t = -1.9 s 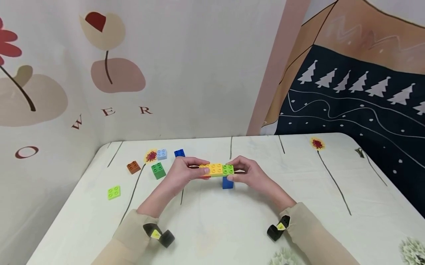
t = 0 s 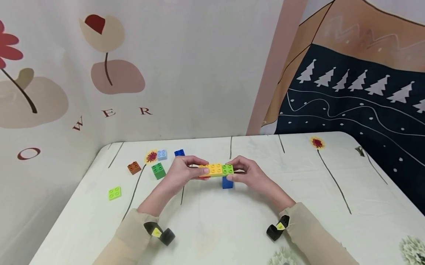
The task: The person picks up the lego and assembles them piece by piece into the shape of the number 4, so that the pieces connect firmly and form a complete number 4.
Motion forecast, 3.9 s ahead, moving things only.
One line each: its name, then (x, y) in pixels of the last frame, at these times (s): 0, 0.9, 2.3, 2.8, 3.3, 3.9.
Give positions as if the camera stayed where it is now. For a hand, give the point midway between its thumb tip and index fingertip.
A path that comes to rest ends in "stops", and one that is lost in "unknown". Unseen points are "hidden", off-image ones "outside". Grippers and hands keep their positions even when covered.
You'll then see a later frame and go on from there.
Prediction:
lime green flat lego plate: (115, 193) (115, 193) (115, 193) (115, 193) (115, 190) (120, 184)
left hand: (203, 168) (191, 167) (108, 187) (109, 189) (111, 191) (115, 186)

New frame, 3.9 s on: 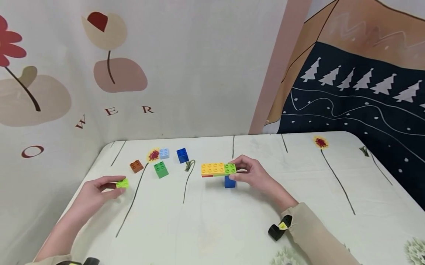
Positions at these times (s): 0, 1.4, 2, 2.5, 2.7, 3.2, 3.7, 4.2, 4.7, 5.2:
lime green flat lego plate: (122, 183) (207, 161) (227, 164) (230, 166) stops
left hand: (118, 184) (204, 163) (223, 164) (226, 167) stops

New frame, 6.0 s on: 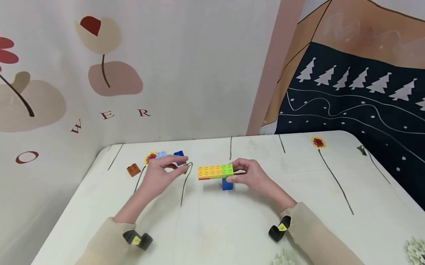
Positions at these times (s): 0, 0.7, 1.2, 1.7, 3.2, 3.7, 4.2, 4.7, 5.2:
green square lego brick: (158, 173) (158, 173) (159, 173) (160, 171) (175, 166) (185, 160) (203, 155) (220, 159) (225, 163)
left hand: (182, 164) (146, 165) (153, 167) (154, 168) (169, 165) (179, 159) (197, 156) (215, 159) (220, 162)

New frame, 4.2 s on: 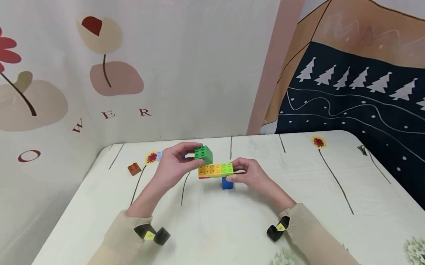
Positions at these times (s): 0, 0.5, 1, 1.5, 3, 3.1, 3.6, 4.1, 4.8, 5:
green square lego brick: (203, 155) (220, 158) (225, 162) stops
left hand: (197, 155) (215, 159) (220, 161) (220, 163) (223, 164) (224, 164) (223, 164) (224, 164) (221, 163) (210, 157)

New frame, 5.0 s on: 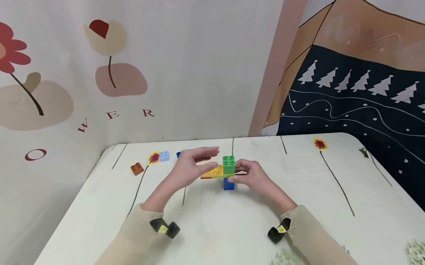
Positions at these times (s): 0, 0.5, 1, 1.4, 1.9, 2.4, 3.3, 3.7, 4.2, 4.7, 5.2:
dark blue square lego brick: (179, 155) (179, 155) (179, 155) (182, 157) (182, 156) (182, 156) (183, 159) (189, 158) (193, 159) (201, 165) (203, 165)
left hand: (212, 158) (169, 147) (171, 152) (173, 154) (176, 155) (176, 156) (177, 158) (183, 158) (188, 159) (195, 165) (199, 166)

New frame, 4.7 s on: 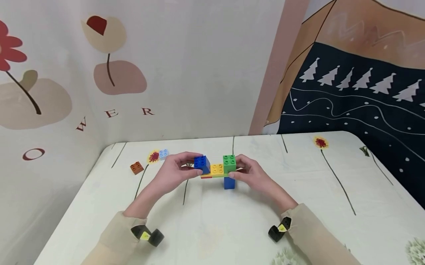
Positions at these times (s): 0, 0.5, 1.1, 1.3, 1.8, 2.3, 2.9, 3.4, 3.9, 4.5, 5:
brown flat lego plate: (137, 168) (137, 168) (137, 168) (137, 168) (137, 168) (137, 168) (137, 168) (137, 168) (137, 168) (138, 167) (151, 164)
left hand: (196, 164) (199, 165) (201, 165) (201, 165) (201, 165) (200, 165) (161, 155) (130, 155) (130, 161) (133, 165) (146, 163)

